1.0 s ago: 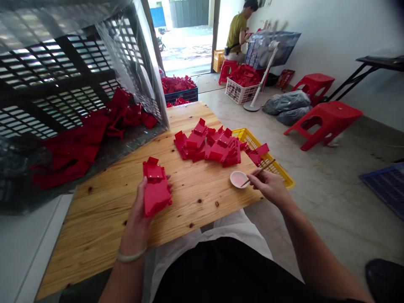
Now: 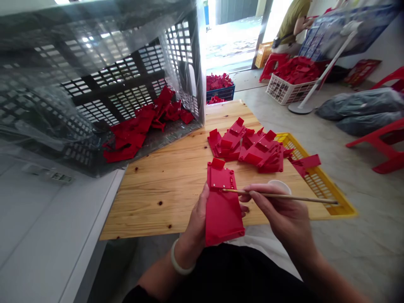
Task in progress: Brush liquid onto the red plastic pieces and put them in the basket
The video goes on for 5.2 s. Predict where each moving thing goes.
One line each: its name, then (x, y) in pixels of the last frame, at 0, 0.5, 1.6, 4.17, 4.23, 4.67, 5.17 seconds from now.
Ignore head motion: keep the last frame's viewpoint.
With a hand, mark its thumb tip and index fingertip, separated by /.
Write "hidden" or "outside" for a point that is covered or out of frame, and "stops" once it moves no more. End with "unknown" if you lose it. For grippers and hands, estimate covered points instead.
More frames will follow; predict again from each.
thin wooden brush: (280, 196) (278, 197) (276, 217) (316, 196) (331, 196) (316, 187) (312, 185)
red plastic piece: hidden hidden hidden (189, 181) (193, 183) (195, 182) (206, 187)
left hand: (207, 184)/(237, 193) (210, 180)/(235, 190) (215, 181)/(218, 175) (178, 192)/(190, 187) (179, 195)/(193, 190) (197, 183)/(191, 172) unknown
right hand: (251, 193)/(246, 189) (250, 194)/(245, 190) (246, 205)/(237, 200) (285, 189)/(286, 181) (292, 185)/(292, 179) (294, 182)/(296, 187) (292, 182)/(294, 189)

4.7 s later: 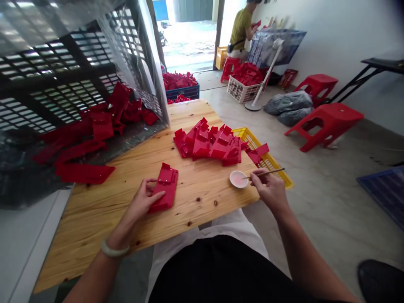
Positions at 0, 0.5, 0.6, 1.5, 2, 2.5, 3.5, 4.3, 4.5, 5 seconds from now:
thin wooden brush: (263, 173) (261, 172) (259, 172) (261, 173) (277, 178) (241, 195) (241, 202) (243, 206) (243, 201) (302, 196)
red plastic piece: (164, 189) (175, 192) (179, 193) (179, 198) (186, 199) (192, 205) (194, 205) (195, 204) (198, 198) (198, 139)
right hand: (248, 173)/(251, 176) (247, 172)/(250, 178) (247, 172)/(250, 178) (246, 173)/(248, 176) (253, 177)/(251, 174) (217, 194)/(213, 189) (213, 200)/(207, 196) (214, 200)/(208, 199) (221, 197)/(215, 194) (269, 185)/(267, 179)

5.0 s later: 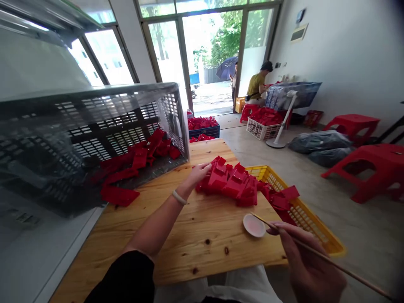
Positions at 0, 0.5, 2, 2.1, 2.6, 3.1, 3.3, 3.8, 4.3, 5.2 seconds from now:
thin wooden brush: (319, 254) (355, 270) hidden hidden hidden (282, 226) (277, 225) (285, 226) (291, 226) (248, 235)
red plastic piece: (120, 196) (120, 196) (121, 199) (118, 199) (137, 218) (168, 211) (184, 213) (191, 220) (197, 223) (201, 226)
left hand: (215, 164)/(214, 164) (231, 179)/(220, 164) (127, 186)/(122, 185) (124, 189)/(115, 187) (148, 215)/(132, 200) (169, 212)/(179, 204) (179, 207)/(193, 207) (182, 210)/(200, 220) (186, 212)/(207, 225) (186, 219)/(206, 229)
right hand: (280, 233)/(277, 225) (313, 245)/(308, 238) unknown

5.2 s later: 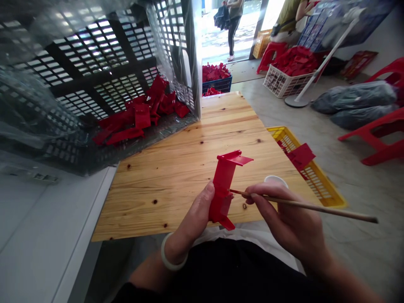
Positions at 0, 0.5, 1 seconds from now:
thin wooden brush: (303, 205) (290, 189) (286, 188)
left hand: (208, 182)/(228, 191) (208, 177)/(230, 189) (206, 175)/(233, 192)
right hand: (251, 199)/(245, 194) (254, 190)/(250, 189) (255, 188)/(251, 189)

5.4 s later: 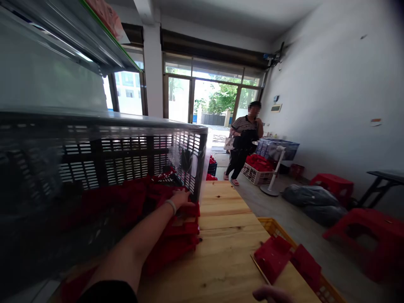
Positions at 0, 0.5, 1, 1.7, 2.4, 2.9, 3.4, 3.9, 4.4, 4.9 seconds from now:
bunch of red plastic pieces: (174, 227) (163, 247) (145, 279) (145, 283) (144, 278) stops
red plastic piece: hidden hidden hidden hidden (182, 272) outside outside outside outside outside

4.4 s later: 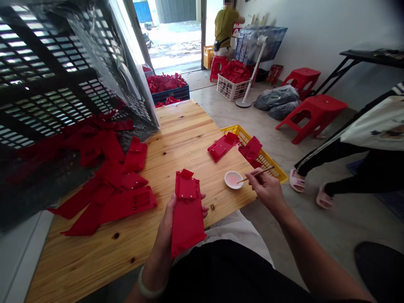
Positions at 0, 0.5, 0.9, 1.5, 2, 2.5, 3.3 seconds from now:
thin wooden brush: (256, 174) (256, 174) (256, 173) (249, 197) (239, 196) (237, 197) (239, 200)
red plastic piece: (187, 213) (189, 212) (191, 211) (196, 213) (196, 214) (197, 215) (198, 217)
left hand: (177, 194)/(201, 197) (177, 194)/(200, 197) (179, 192)/(204, 196) (180, 189)/(211, 198) (179, 193)/(206, 197) (179, 193)/(197, 197) (179, 191)/(197, 192)
right hand: (245, 174)/(247, 177) (245, 172)/(248, 177) (245, 172)/(247, 176) (231, 196)/(226, 196) (218, 197)/(214, 196) (214, 198)/(212, 198) (212, 202)/(209, 201)

